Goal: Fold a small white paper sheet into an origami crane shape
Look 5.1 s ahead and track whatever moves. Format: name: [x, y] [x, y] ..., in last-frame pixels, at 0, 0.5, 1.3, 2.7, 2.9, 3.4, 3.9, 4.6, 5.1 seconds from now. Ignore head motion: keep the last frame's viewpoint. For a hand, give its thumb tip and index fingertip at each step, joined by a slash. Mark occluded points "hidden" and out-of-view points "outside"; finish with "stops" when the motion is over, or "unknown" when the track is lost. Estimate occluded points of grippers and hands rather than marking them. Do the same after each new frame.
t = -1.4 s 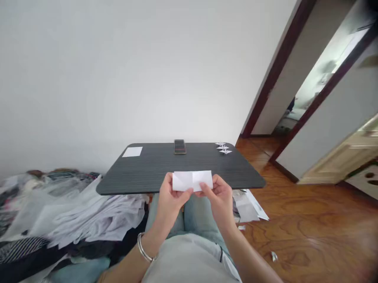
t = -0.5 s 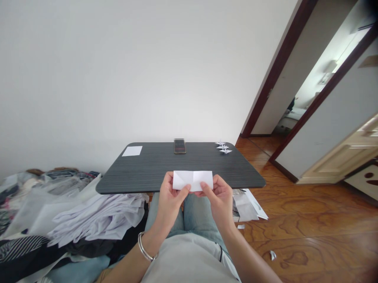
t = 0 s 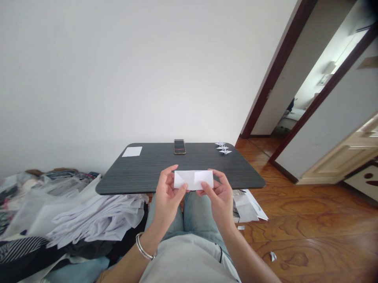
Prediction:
left hand: [188, 184]/[177, 167] [192, 185]/[184, 172] [188, 181]/[184, 179] [188, 178]/[183, 177] [189, 178]/[182, 171] [188, 180]/[182, 168] [191, 182]/[183, 169] [187, 182]/[180, 168] [188, 184]/[178, 166]
right hand: [203, 182]/[209, 172] [199, 185]/[201, 185] [202, 183]/[199, 186] [204, 183]/[201, 192] [200, 184]/[199, 191] [204, 181]/[202, 189] [204, 178]/[198, 185] stops

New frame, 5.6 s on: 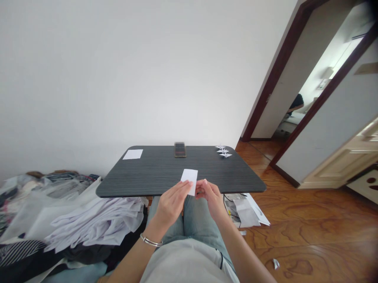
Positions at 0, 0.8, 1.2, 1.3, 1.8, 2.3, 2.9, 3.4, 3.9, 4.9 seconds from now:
folded white paper: [189, 180] [193, 190] [188, 181] [188, 181] [188, 182] [190, 183] [190, 182] [189, 182] [187, 181] [185, 186]
left hand: [184, 196]/[192, 186] [188, 188]/[183, 177] [186, 186]/[177, 175] [187, 187]/[179, 176] [190, 189]/[181, 176] [188, 186]/[182, 179] [190, 190]/[183, 177] [189, 189]/[183, 176] [187, 188]/[180, 175] [189, 188]/[180, 187]
right hand: [203, 179]/[194, 188] [200, 186]/[202, 195] [198, 186]/[196, 191] [196, 187]/[195, 191] [193, 190]/[193, 192] [191, 191]/[192, 194] [191, 190]/[192, 196] [190, 189]/[192, 196] [197, 187]/[202, 194] [196, 185]/[199, 193]

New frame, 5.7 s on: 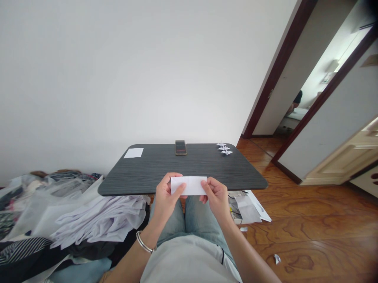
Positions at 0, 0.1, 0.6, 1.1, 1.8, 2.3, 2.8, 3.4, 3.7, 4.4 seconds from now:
folded white paper: [189, 186] [189, 185] [190, 184] [186, 178] stops
left hand: [187, 184]/[181, 177] [186, 184]/[181, 177] [183, 182]/[179, 174] [179, 178]/[179, 174] [181, 180]/[186, 181] [181, 187]/[186, 183] [180, 189]/[185, 183] [181, 189]/[185, 183] [180, 189]/[185, 183] [184, 193]/[187, 184]
right hand: [202, 181]/[203, 191] [202, 181]/[203, 192] [202, 180]/[203, 190] [194, 176]/[195, 181] [193, 177]/[189, 179] [192, 183]/[189, 181] [189, 182]/[188, 179] [198, 184]/[190, 179] [195, 184]/[188, 179] [190, 192]/[187, 183]

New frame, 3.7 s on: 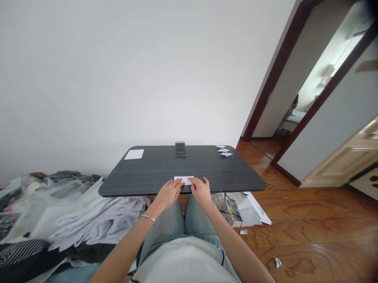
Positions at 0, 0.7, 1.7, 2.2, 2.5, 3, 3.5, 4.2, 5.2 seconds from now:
left hand: [180, 190]/[185, 184] [184, 194]/[187, 185] [170, 194]/[173, 186] [184, 191]/[188, 186] [182, 191]/[185, 187] [174, 193]/[178, 187] [183, 192]/[187, 184] stops
right hand: [195, 185]/[188, 180] [190, 193]/[187, 184] [190, 193]/[188, 184] [190, 194]/[188, 184] [190, 193]/[188, 184] [190, 194]/[188, 184] [190, 194]/[187, 184] [188, 191]/[186, 185] [199, 188]/[195, 186]

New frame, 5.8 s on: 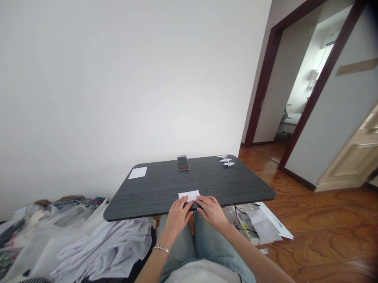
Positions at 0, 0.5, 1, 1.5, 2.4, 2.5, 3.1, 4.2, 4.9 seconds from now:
left hand: [192, 212]/[194, 202] [185, 212]/[189, 204] [178, 214]/[183, 204] [187, 214]/[189, 202] [186, 213]/[188, 202] [186, 213]/[188, 202] [186, 213]/[188, 201] [180, 202]/[176, 192] [179, 196]/[181, 191]
right hand: [199, 208]/[195, 202] [199, 206]/[195, 201] [196, 208]/[193, 202] [195, 212]/[191, 202] [204, 208]/[201, 202] [205, 208]/[201, 202] [203, 204]/[200, 197] [195, 193]/[196, 197] [192, 197]/[188, 196]

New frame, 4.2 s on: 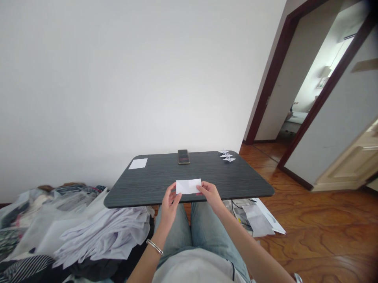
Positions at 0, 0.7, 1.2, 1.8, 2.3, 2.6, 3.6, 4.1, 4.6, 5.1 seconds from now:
folded white paper: [189, 186] [187, 188] [189, 192] [187, 188] [188, 193] [188, 194] [188, 198] [186, 201] [191, 199] [193, 200]
left hand: [180, 194]/[177, 184] [180, 187]/[182, 183] [182, 189]/[183, 185] [180, 189]/[177, 182] [182, 191]/[186, 190] [185, 192]/[187, 195] [188, 189]/[187, 195] [184, 186]/[187, 193] [188, 194]/[188, 193] [189, 195]/[189, 195]
right hand: [196, 186]/[196, 190] [193, 189]/[189, 188] [194, 189]/[190, 188] [196, 190]/[196, 181] [196, 190]/[193, 190] [192, 194]/[191, 200] [191, 192]/[194, 200] [190, 195]/[192, 202] [193, 190]/[193, 194] [192, 189]/[193, 194]

